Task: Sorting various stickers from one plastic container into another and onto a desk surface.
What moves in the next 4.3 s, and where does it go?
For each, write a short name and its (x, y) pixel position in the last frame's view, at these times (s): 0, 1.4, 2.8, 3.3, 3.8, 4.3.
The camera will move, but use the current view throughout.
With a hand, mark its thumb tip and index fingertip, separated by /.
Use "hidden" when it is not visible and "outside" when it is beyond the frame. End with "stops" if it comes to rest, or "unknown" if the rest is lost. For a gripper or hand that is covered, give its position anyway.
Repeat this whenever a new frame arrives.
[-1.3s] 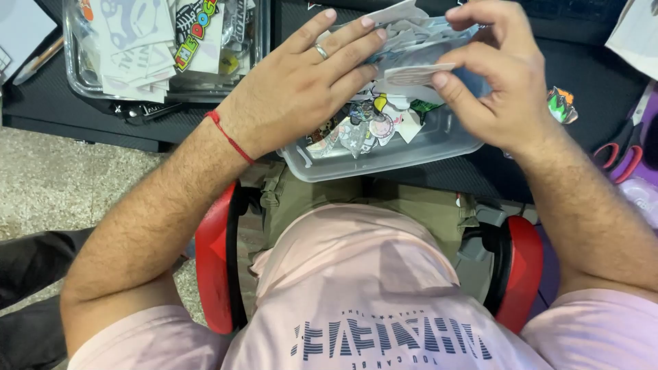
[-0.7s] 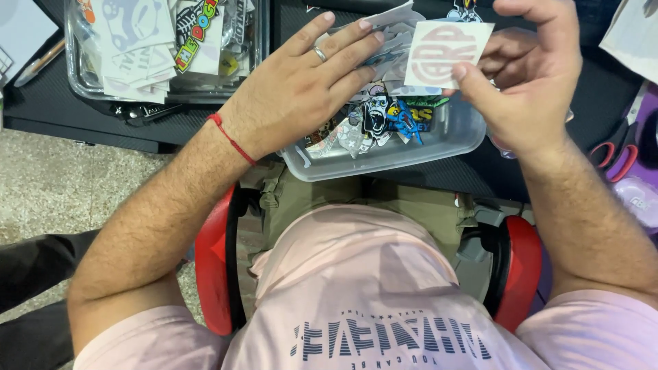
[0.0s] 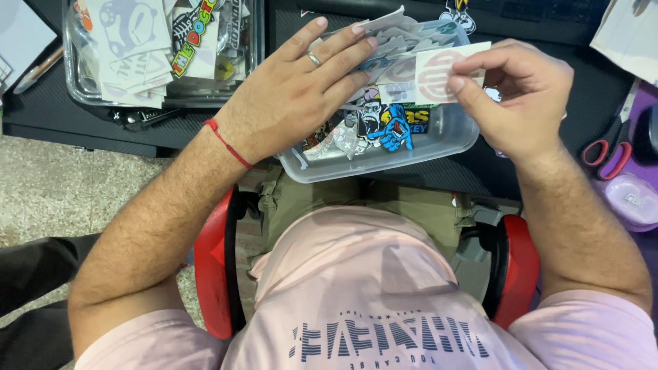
translucent plastic tub: (378, 107) (378, 107) (378, 107) (389, 97) (385, 95) (351, 83)
white sticker with pink CARP logo: (450, 73) (232, 76) (130, 121) hidden hidden hidden
left hand: (348, 83)/(366, 76) (348, 90)/(373, 57) (348, 96)/(364, 66) (360, 115)/(373, 109) (383, 181)/(371, 162) (304, 143)/(306, 147)
right hand: (452, 73)/(461, 66) (388, 107)/(263, 84) (391, 185)/(297, 172) (461, 200)/(449, 194) (538, 137)/(560, 115) (505, 141)/(523, 116)

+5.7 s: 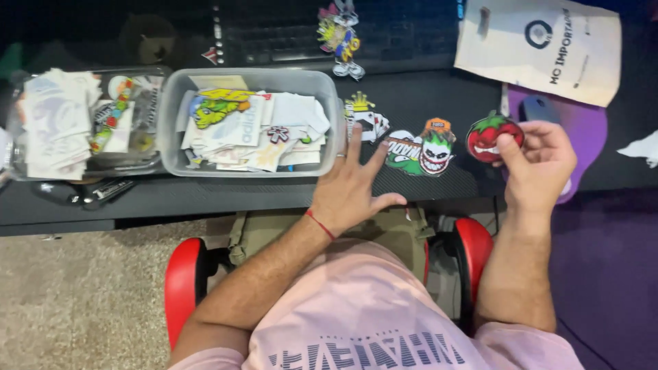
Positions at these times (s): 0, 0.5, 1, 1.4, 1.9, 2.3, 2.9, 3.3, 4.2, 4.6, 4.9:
translucent plastic tub: (252, 122) (252, 122) (252, 122) (252, 122) (252, 122) (252, 122) (252, 122) (252, 122) (270, 142) stops
red grinning tomato sticker: (493, 139) (441, 137) (488, 113) (447, 130) stops
green ALUCINADO sticker: (405, 155) (410, 162) (416, 187) (411, 185) (471, 128) (414, 141) stops
white IMANOL clown sticker: hidden (399, 148) (396, 170) (398, 195) (397, 187) (396, 171) (390, 159) (386, 171) stops
green turtle sticker: (218, 109) (218, 109) (218, 109) (218, 109) (218, 109) (218, 109) (218, 109) (218, 109) (260, 150) stops
left hand: (406, 202)/(386, 140) (400, 213)/(401, 168) (396, 201)/(394, 191) (378, 190)/(384, 185) (396, 213)/(388, 202) (397, 199)/(397, 188) (409, 222)/(384, 151) (259, 211)/(257, 203) (291, 187)/(270, 170) (105, 127)/(34, 99) (81, 136)/(38, 110)
right hand: (501, 134)/(522, 129) (429, 167)/(448, 123) (465, 136)/(507, 95) (458, 139)/(461, 118) (482, 150)/(499, 126) (426, 176)/(426, 161) (407, 192)/(406, 167) (306, 185)/(305, 149) (330, 190)/(329, 188) (325, 196)/(326, 189) (327, 195)/(326, 189)

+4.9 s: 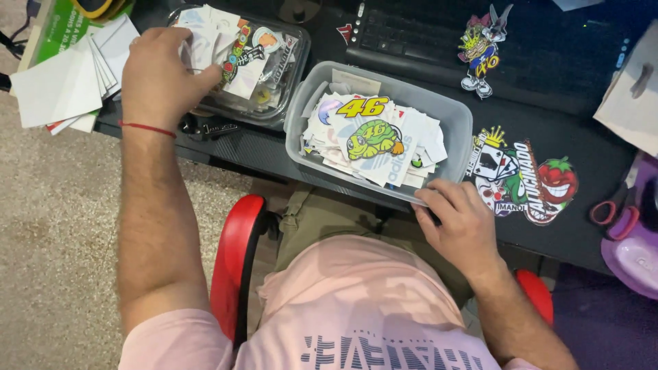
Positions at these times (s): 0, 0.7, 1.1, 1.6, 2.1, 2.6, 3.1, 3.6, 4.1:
stack of white decal stickers: (204, 43) (169, 51) (160, 27) (392, 141) (408, 153) (369, 153) stops
bunch of stickers with The Doctor and Barbie logos: (243, 57) (243, 57) (243, 57) (243, 57) (243, 57) (243, 57) (194, 44) (197, 55) (383, 143)
left hand: (213, 70)/(188, 35) (176, 50)/(152, 54) outside (369, 150)/(394, 127) (364, 159)/(409, 138) (382, 135)/(396, 80) (220, 76)/(206, 38) (189, 103)/(219, 85) (358, 186)/(361, 146)
right hand: (418, 201)/(421, 194) (417, 202)/(421, 194) (415, 202)/(418, 193) (416, 206)/(420, 194) (454, 150)/(482, 96) (454, 130)/(461, 87) (419, 188)/(432, 160) (422, 229)/(432, 209) (428, 219)/(438, 204)

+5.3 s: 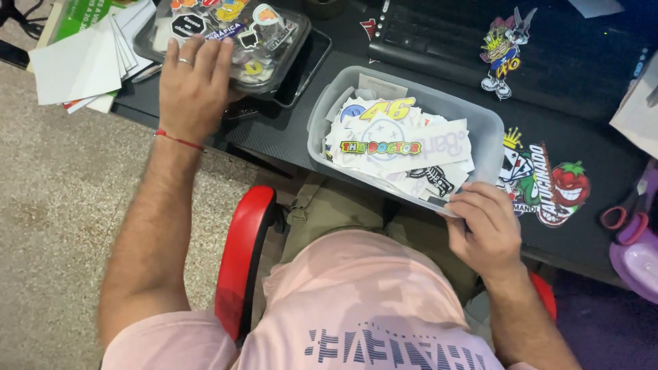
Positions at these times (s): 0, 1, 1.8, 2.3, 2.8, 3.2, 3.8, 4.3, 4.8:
translucent plastic tub: (405, 140) (232, 23) (221, 13) stops
black plastic tray of stickers: (223, 39) (123, 82) (393, 156) (409, 143) (394, 143) (401, 146) stops
clear plastic lid decorated with stickers: (223, 31) (103, 69) (395, 150) (411, 139) (407, 139) (413, 142) (297, 43) (253, 56) (261, 59)
left hand: (250, 78)/(227, 41) (164, 164)/(48, 140) (407, 200)/(417, 190) (371, 171)/(351, 132) (474, 217)/(466, 214) (481, 220)/(477, 209) (249, 69)/(252, 59) (186, 90)/(186, 84) (239, 111)/(215, 99)
right hand: (450, 201)/(450, 205) (288, 129)/(274, 81) (510, 110)/(533, 75) (476, 222)/(486, 198) (461, 219)/(456, 218) (471, 217)/(463, 229) (466, 215)/(463, 232) (489, 199)/(491, 197) (390, 85)/(398, 57)

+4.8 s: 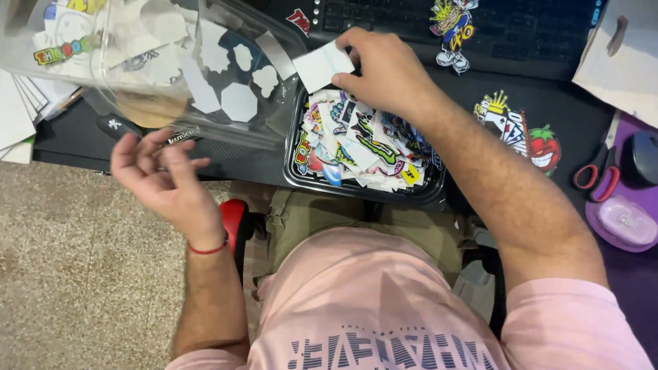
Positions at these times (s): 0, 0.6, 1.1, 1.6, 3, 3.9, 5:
white square sticker with faint outline drawing: (323, 66) (297, 72) (247, 94) (257, 97) stops
handful of small colorful stickers: hidden hidden hidden (432, 126) (411, 122) (486, 109) (441, 169)
left hand: (166, 146)/(133, 138) (287, 93)/(285, 78) (230, 93)/(220, 72) (406, 151)/(420, 139) (406, 143)/(388, 123) (387, 149)/(380, 135) (409, 167)/(407, 151)
right hand: (335, 80)/(339, 47) (330, 89)/(335, 103) (453, 127)/(459, 120) (433, 159)/(434, 163) (424, 147)/(394, 89) (489, 106)/(499, 90) (439, 176)/(444, 156)

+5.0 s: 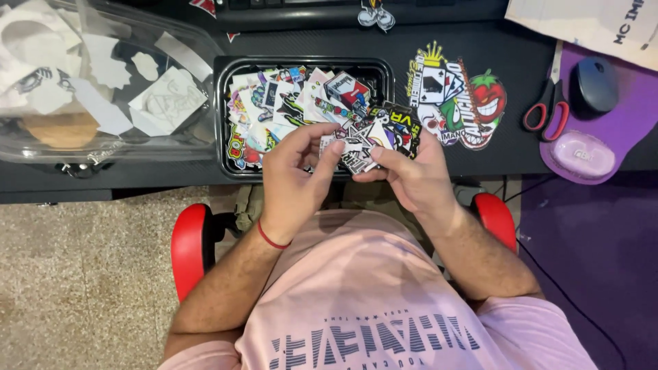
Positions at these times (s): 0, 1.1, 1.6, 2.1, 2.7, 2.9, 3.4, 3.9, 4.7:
handful of small colorful stickers: (372, 139) (358, 133) (350, 128) (351, 131) (337, 129) (339, 131) (336, 133) (335, 137) (328, 138)
left hand: (339, 143)/(335, 126) (331, 132)/(328, 123) (314, 128)/(306, 108) (311, 132)/(306, 115) (307, 134)/(294, 112) (321, 141)/(304, 110) (321, 143)/(309, 120) (316, 145)/(305, 127) (311, 143)/(299, 124)
right hand: (371, 146)/(376, 124) (362, 145)/(375, 117) (366, 143)/(383, 106) (361, 147)/(381, 105) (364, 147)/(369, 101) (354, 147)/(366, 99) (358, 144)/(370, 96) (352, 147)/(365, 100) (357, 151)/(360, 110)

